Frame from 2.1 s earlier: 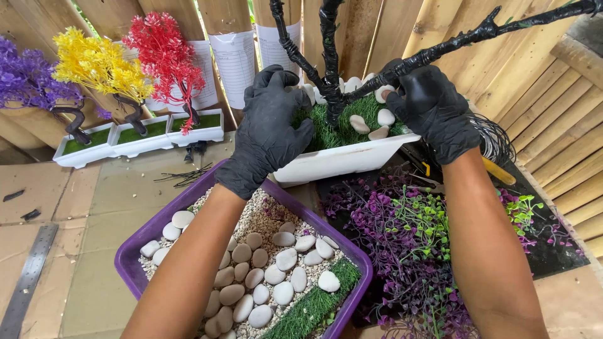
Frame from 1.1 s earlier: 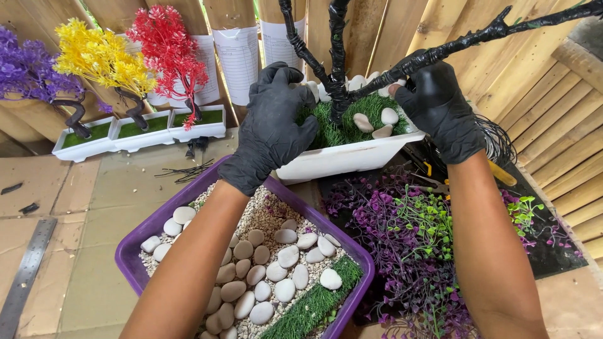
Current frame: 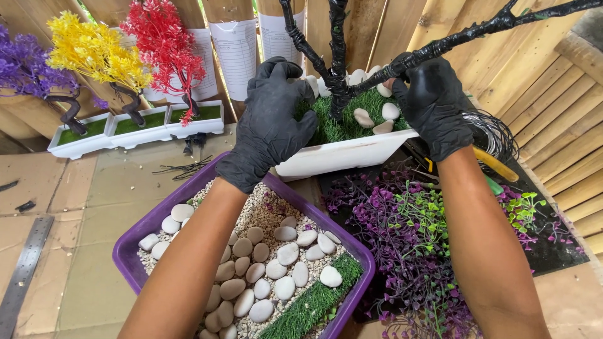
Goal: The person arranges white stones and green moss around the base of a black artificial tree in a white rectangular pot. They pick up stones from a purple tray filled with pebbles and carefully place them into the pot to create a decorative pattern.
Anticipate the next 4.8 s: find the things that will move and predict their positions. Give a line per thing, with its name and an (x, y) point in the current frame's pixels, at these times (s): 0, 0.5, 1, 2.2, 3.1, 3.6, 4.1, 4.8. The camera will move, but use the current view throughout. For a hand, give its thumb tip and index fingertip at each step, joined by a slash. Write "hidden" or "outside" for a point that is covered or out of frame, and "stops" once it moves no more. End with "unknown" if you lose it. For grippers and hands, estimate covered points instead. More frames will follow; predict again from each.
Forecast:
beige oval stone: (364, 118) (364, 118) (364, 118) (365, 118) (352, 141) (287, 90) (281, 94) (282, 94)
left hand: (309, 117)/(310, 100) (310, 115)/(311, 100) (310, 116)/(310, 99) (314, 111)/(313, 99) (351, 160)/(343, 133) (298, 98)/(285, 92) (281, 93)/(266, 93) (276, 95)/(262, 94)
right hand: (385, 78)/(406, 79) (386, 78)/(407, 79) (399, 86)/(401, 73) (364, 119)/(370, 106) (354, 127)/(351, 125) (358, 120)/(354, 123) (359, 119)/(350, 119) (359, 118)/(348, 117)

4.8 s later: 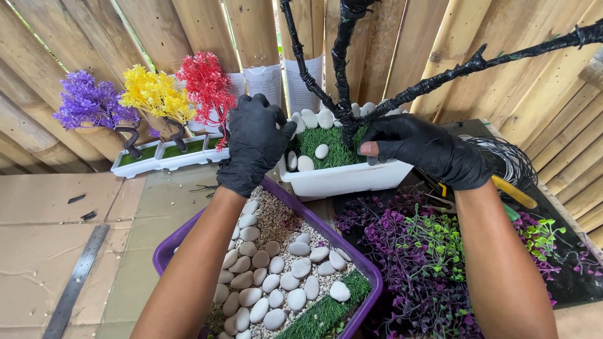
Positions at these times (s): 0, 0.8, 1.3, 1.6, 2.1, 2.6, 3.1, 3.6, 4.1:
left hand: (295, 125)/(283, 125) (294, 129)/(297, 122) (293, 129)/(292, 123) (294, 130)/(290, 121) (294, 132)/(291, 120) (291, 132)/(291, 124) (296, 132)/(293, 128) (302, 124)/(292, 120) (300, 125)/(293, 117)

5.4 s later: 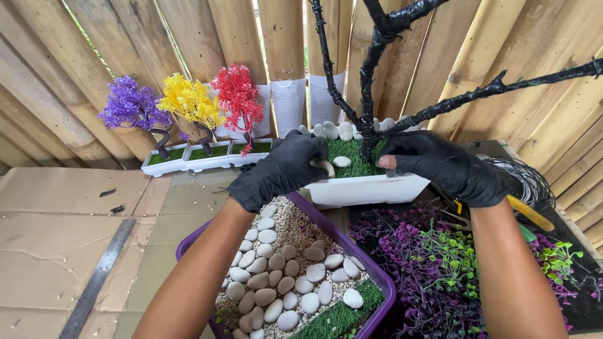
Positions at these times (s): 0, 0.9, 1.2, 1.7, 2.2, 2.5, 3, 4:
flat cream stone: (326, 169) (326, 139) (328, 138) stops
tan stone: hidden hidden hidden hidden (411, 167) (409, 167) (405, 168) (403, 136)
left hand: (325, 168)/(316, 166) (329, 126)/(327, 120) (328, 128)/(329, 125) (324, 134)/(327, 127) (325, 160)/(324, 146) (328, 172)/(321, 162) (338, 162)/(334, 153) (343, 155)/(344, 148)
right hand: (379, 160)/(400, 170) (382, 156)/(377, 157) (384, 157)/(378, 154) (386, 157)/(377, 155) (396, 149)/(395, 143) (403, 160)/(406, 153) (405, 163)/(406, 158) (393, 120)/(397, 127)

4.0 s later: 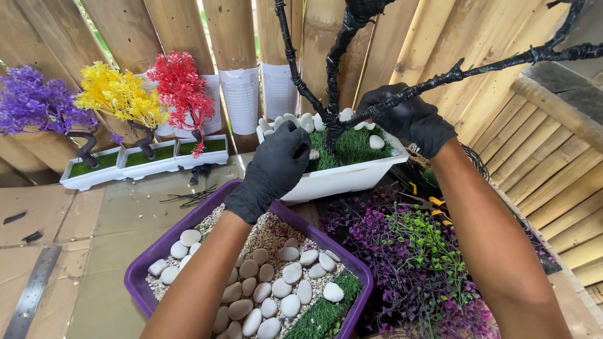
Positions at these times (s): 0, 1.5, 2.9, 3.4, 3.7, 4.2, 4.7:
pale oval stone: hidden (293, 117) (310, 120) hidden hidden hidden hidden
round white stone: (376, 142) hidden (380, 140) (374, 143) (378, 141) (351, 130) (352, 127)
left hand: (308, 147)/(308, 141) (293, 113)/(292, 103) (318, 161)/(309, 145) (318, 155)/(310, 145) (318, 151)/(310, 139) stops
right hand: (355, 109)/(359, 116) (359, 135)/(362, 131) (379, 125)/(380, 119) (372, 146)/(372, 134) (372, 142)/(376, 134) (351, 114)/(348, 111) (366, 104)/(358, 101)

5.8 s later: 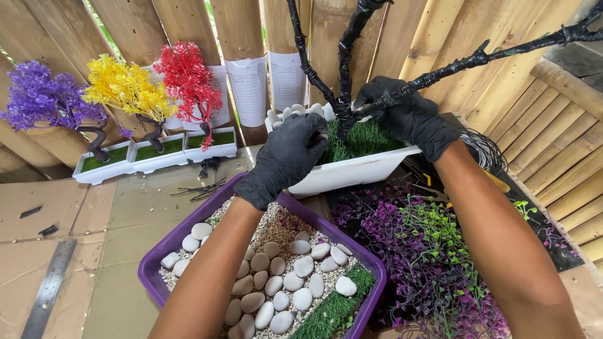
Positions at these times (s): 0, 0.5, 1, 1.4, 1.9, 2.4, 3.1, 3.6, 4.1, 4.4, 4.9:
small white oval stone: (322, 137) (322, 137) (322, 136) hidden hidden hidden (319, 127) (316, 121) hidden hidden hidden
round white stone: (364, 118) (363, 119) (356, 108) hidden hidden hidden (360, 104) stops
left hand: (326, 140)/(326, 127) (326, 140)/(325, 127) (326, 142)/(325, 126) (325, 141)/(325, 128) (326, 140)/(323, 123) (324, 140)/(323, 126) (318, 127)/(315, 129) (320, 106)/(316, 99) (327, 117)/(325, 106) (325, 120)/(318, 104) (322, 119)/(319, 100)
right hand: (359, 115)/(363, 105) (373, 94)/(367, 98) (361, 103)/(357, 103) (353, 103)/(352, 102) (347, 104)/(352, 99) (343, 96)/(351, 88) (369, 86)/(359, 90) (367, 103)/(369, 89) (362, 104)/(366, 90) (359, 108)/(368, 91) (354, 110)/(366, 95)

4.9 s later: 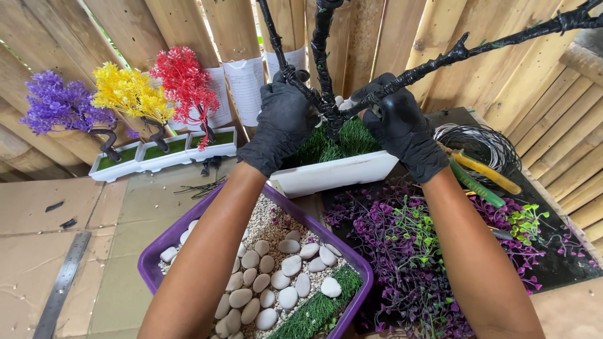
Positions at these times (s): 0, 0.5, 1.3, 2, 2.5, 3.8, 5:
flat white pebble: hidden hidden (227, 216) (186, 227) hidden hidden hidden
left hand: (317, 118)/(313, 99) (261, 117)/(259, 104) (233, 238)/(231, 229) (188, 226)/(186, 223) (191, 239)/(185, 235) (208, 285)/(207, 271) (239, 290)/(236, 271)
right hand: (347, 109)/(360, 93) (370, 108)/(360, 91) (382, 219)/(396, 216) (228, 226)/(220, 216) (232, 224)/(219, 205) (242, 268)/(235, 247) (247, 274)/(243, 259)

